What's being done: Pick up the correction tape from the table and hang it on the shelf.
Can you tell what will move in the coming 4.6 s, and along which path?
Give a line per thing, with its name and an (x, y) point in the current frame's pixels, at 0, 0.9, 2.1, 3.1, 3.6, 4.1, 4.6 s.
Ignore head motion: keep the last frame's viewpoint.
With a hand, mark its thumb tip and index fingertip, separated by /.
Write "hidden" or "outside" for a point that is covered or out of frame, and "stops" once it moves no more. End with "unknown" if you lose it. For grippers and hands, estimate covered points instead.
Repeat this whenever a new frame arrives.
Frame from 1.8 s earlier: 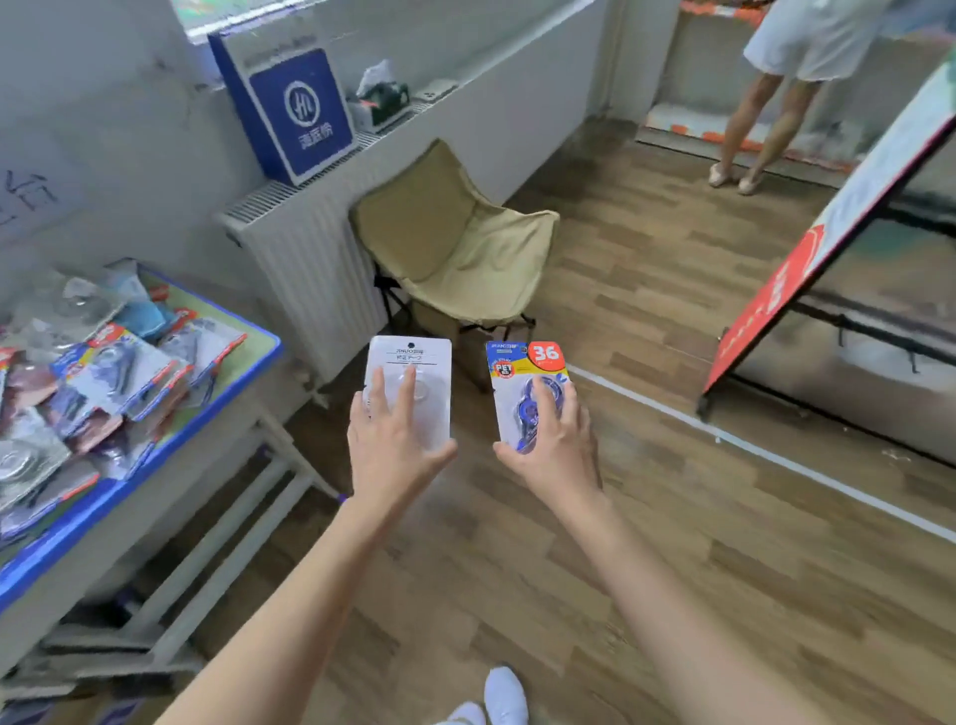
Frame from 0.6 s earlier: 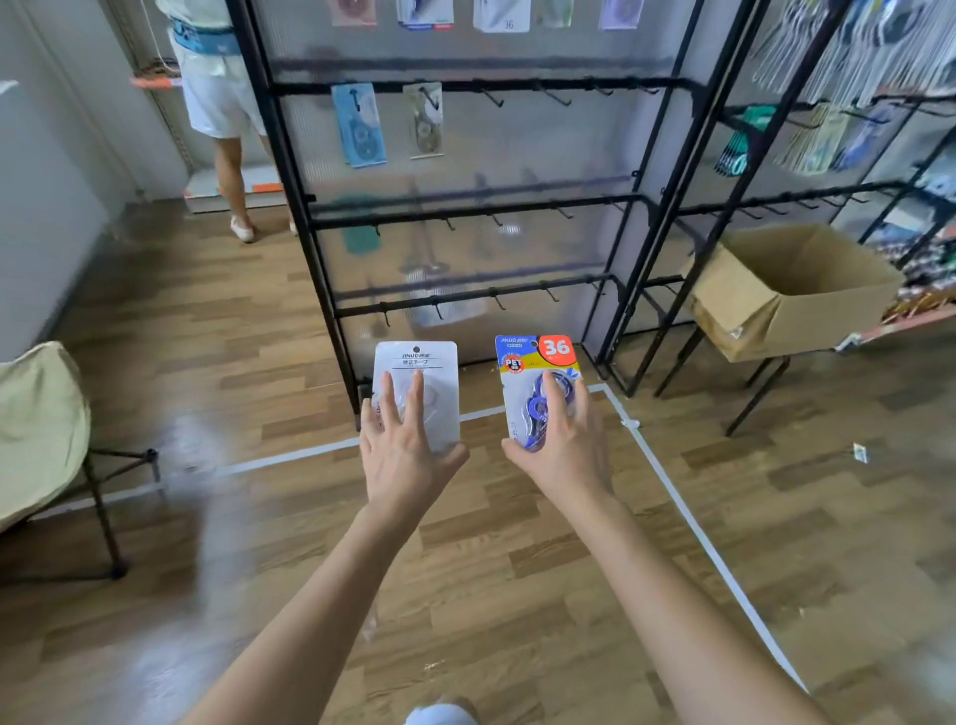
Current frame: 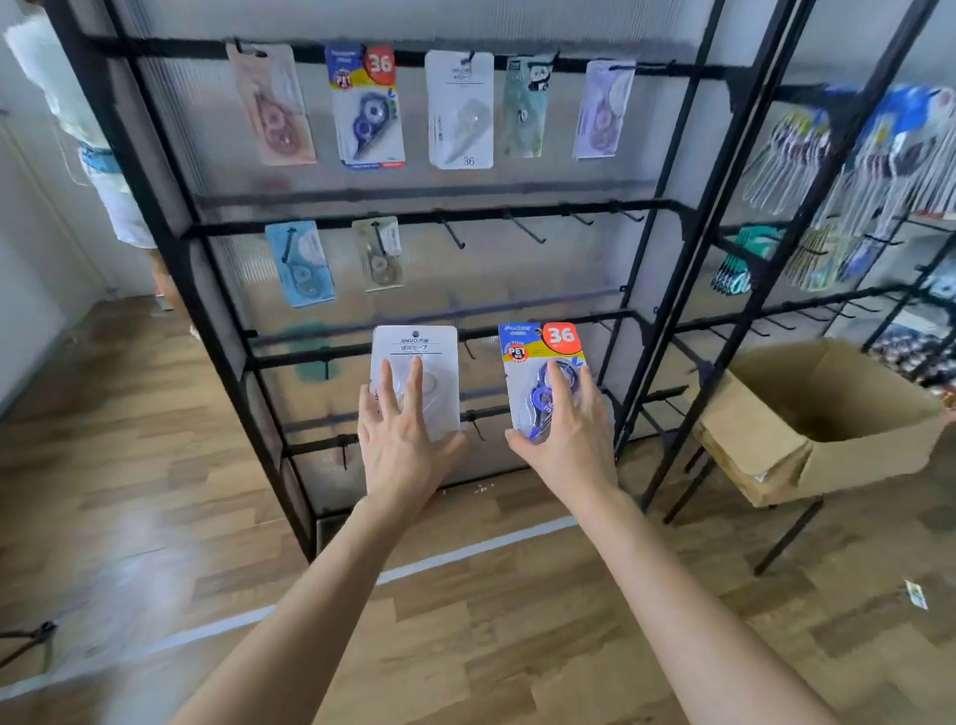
white correction tape pack: (415, 384) (465, 137) (460, 111) (466, 117) stops
blue and red 36 correction tape pack: (544, 380) (547, 159) (542, 157) (398, 123) (379, 106) (371, 110) (369, 120)
left hand: (458, 427)/(409, 352) (505, 172)/(465, 116) (493, 155)/(461, 93) (301, 89)/(274, 20) (275, 50)/outside (274, 54)/outside (297, 120)/(276, 53)
right hand: (506, 425)/(554, 357) (524, 200)/(554, 149) (520, 191)/(547, 146) (378, 162)/(404, 109) (357, 148)/(381, 89) (346, 161)/(374, 98) (366, 175)/(386, 118)

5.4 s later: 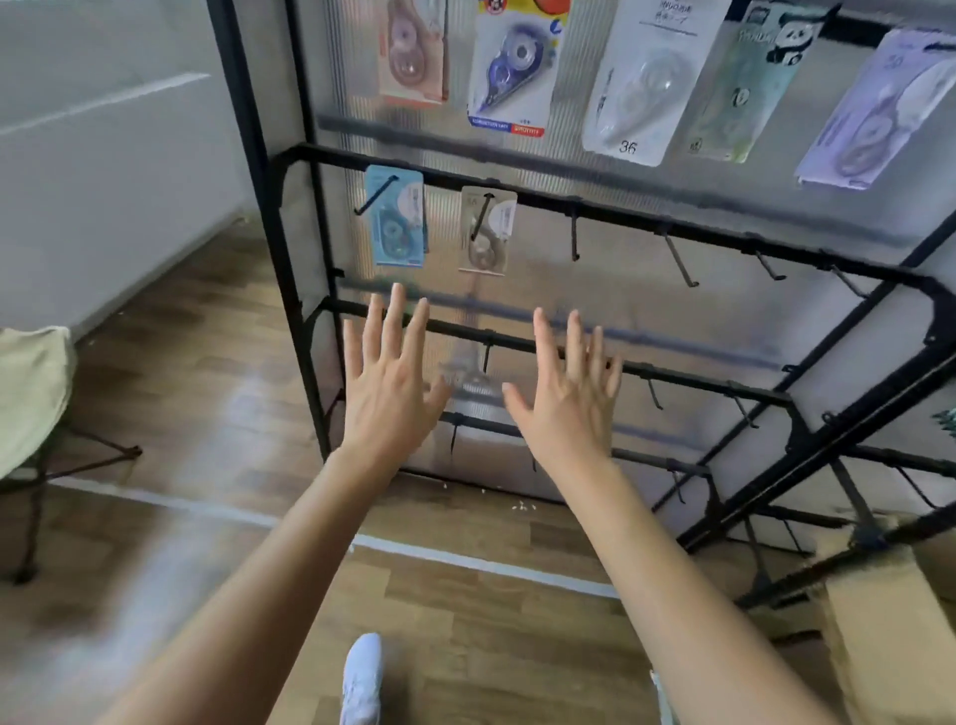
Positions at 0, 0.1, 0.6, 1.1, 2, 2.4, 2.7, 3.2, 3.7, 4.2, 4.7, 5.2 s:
left hand: (441, 369)/(420, 298) (420, 411)/(396, 337) (101, 671)/(21, 596) unknown
right hand: (505, 374)/(545, 301) (489, 412)/(523, 336) (198, 634)/(204, 525) outside unknown

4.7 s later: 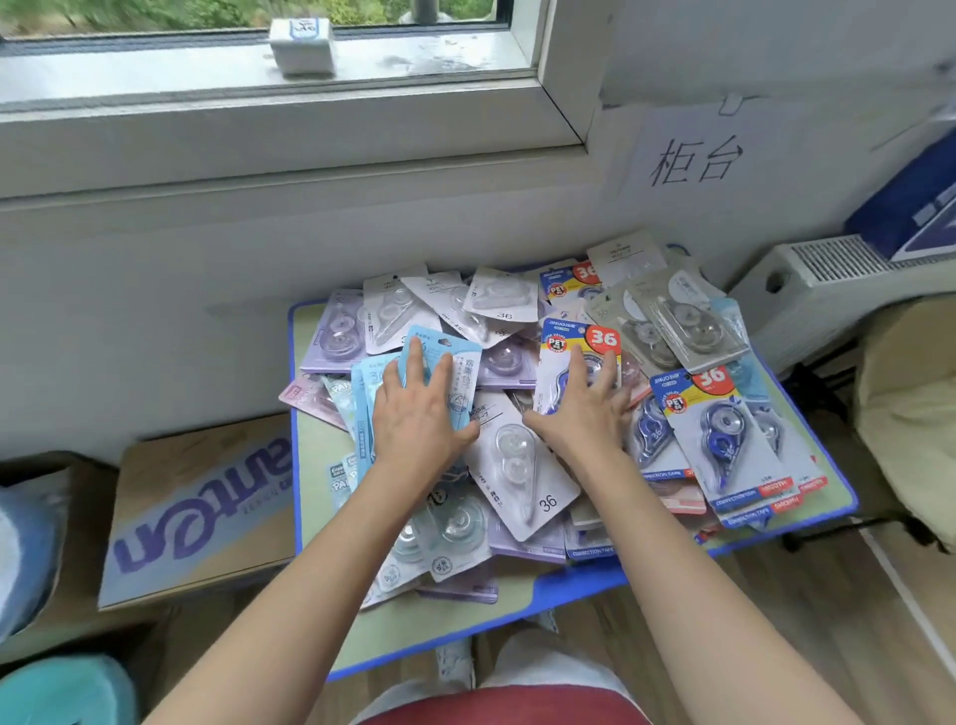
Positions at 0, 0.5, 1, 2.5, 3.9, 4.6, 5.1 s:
light blue correction tape pack: (433, 396) (571, 453) outside hidden hidden hidden hidden
blue and red 36 correction tape pack: (577, 374) (697, 464) outside hidden hidden hidden hidden
left hand: (478, 413)/(447, 346) (612, 486)/(595, 400) outside unknown
right hand: (524, 410)/(580, 341) (629, 508)/(724, 442) outside unknown

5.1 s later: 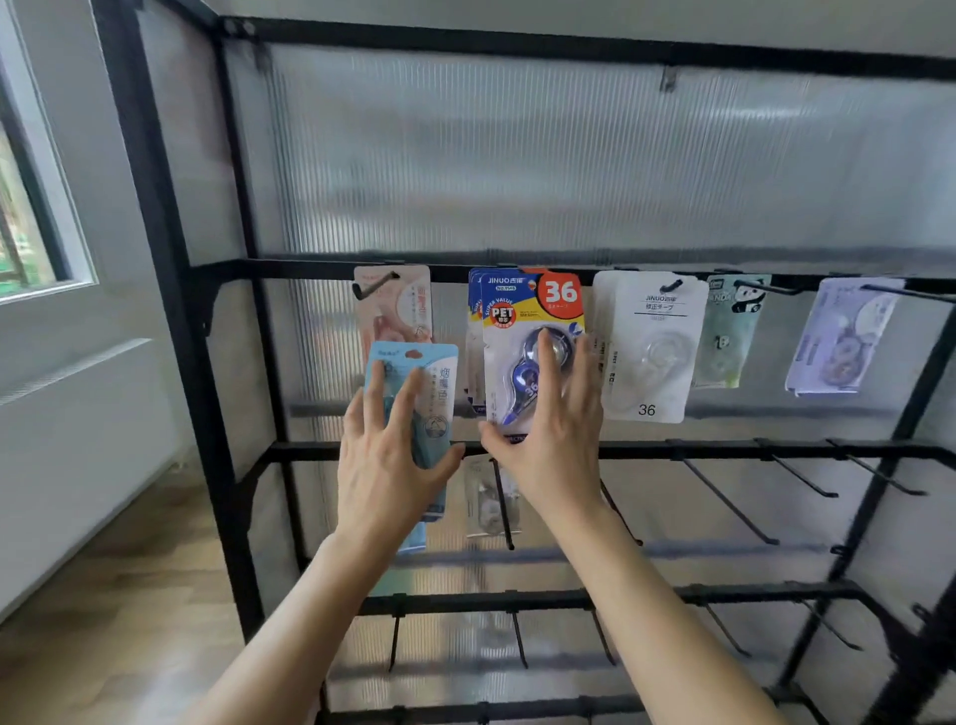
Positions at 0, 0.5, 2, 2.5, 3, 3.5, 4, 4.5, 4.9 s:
light blue correction tape pack: (409, 429) (403, 434) (348, 639) (364, 596) (386, 517) (387, 508) stops
left hand: (459, 446)/(410, 369) (448, 447)/(403, 378) (394, 667)/(350, 575) (413, 624)/(370, 538) (422, 541)/(388, 473) (422, 538)/(386, 478) (433, 637)/(402, 580) outside unknown
right hand: (477, 417)/(546, 336) (470, 415)/(528, 337) (452, 497)/(463, 471) (457, 508)/(466, 473) (451, 512)/(462, 476) (455, 514)/(464, 482) (476, 622)/(466, 578) outside outside

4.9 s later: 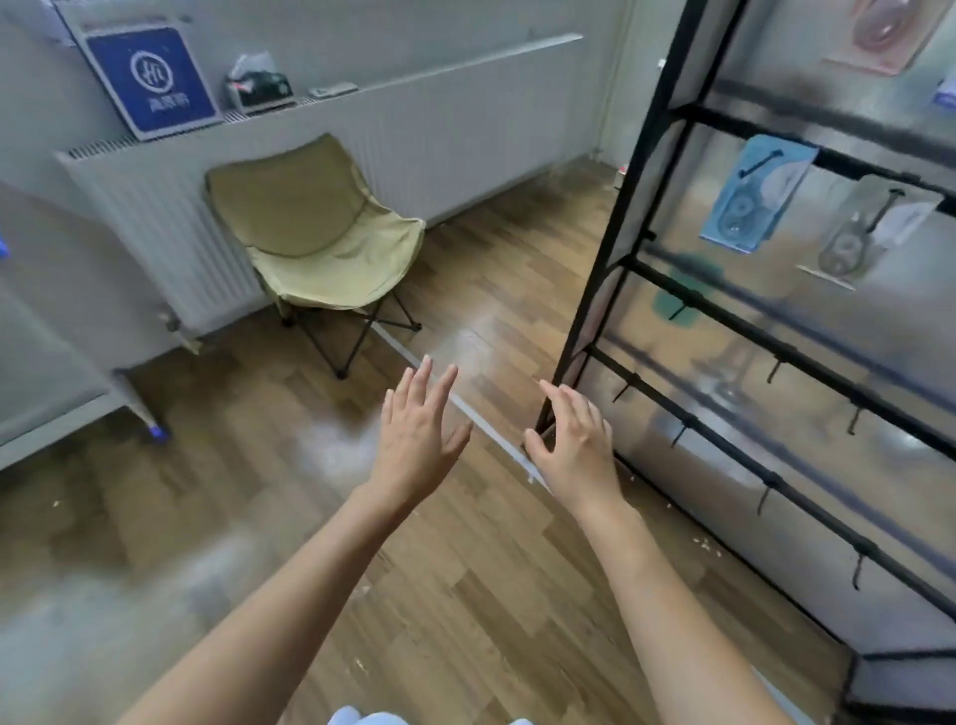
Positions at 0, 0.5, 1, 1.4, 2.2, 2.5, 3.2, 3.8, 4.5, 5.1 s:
left hand: (469, 414)/(451, 358) (107, 415)/(77, 363) outside outside outside outside outside outside outside outside
right hand: (529, 423)/(542, 376) (185, 406)/(198, 353) outside outside outside outside outside outside outside outside

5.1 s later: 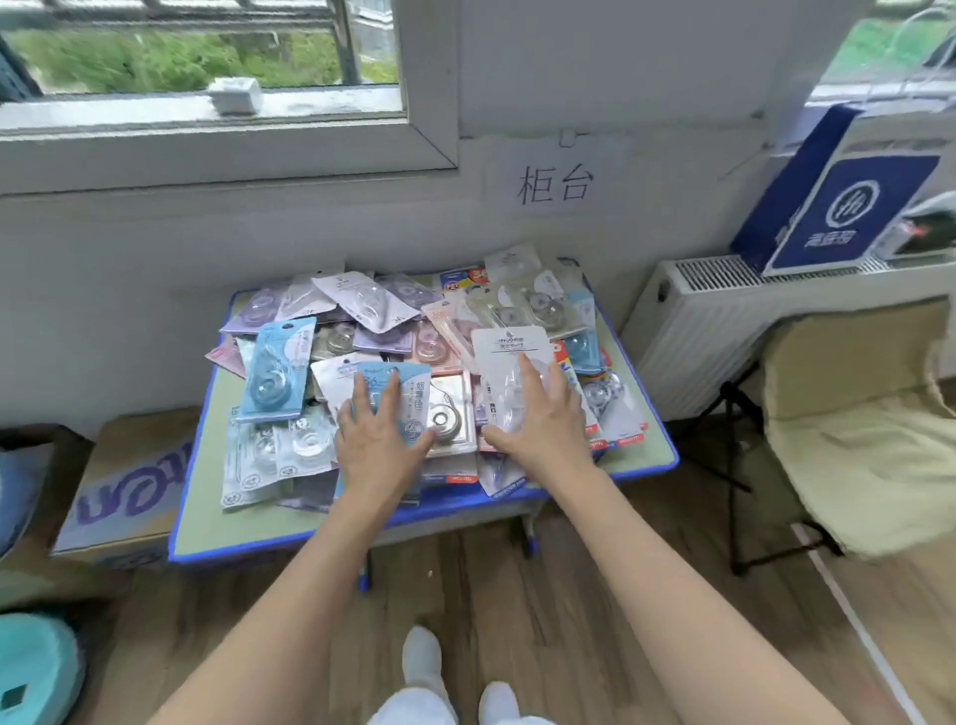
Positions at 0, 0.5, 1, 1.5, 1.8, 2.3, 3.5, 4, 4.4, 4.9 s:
light blue correction tape pack: (385, 431) (497, 525) outside hidden hidden hidden hidden hidden hidden hidden
white correction tape pack: (515, 383) (654, 567) outside hidden hidden hidden hidden hidden hidden hidden
left hand: (432, 423)/(388, 368) (542, 545)/(534, 460) outside unknown
right hand: (484, 423)/(525, 349) (587, 605)/(686, 555) outside unknown

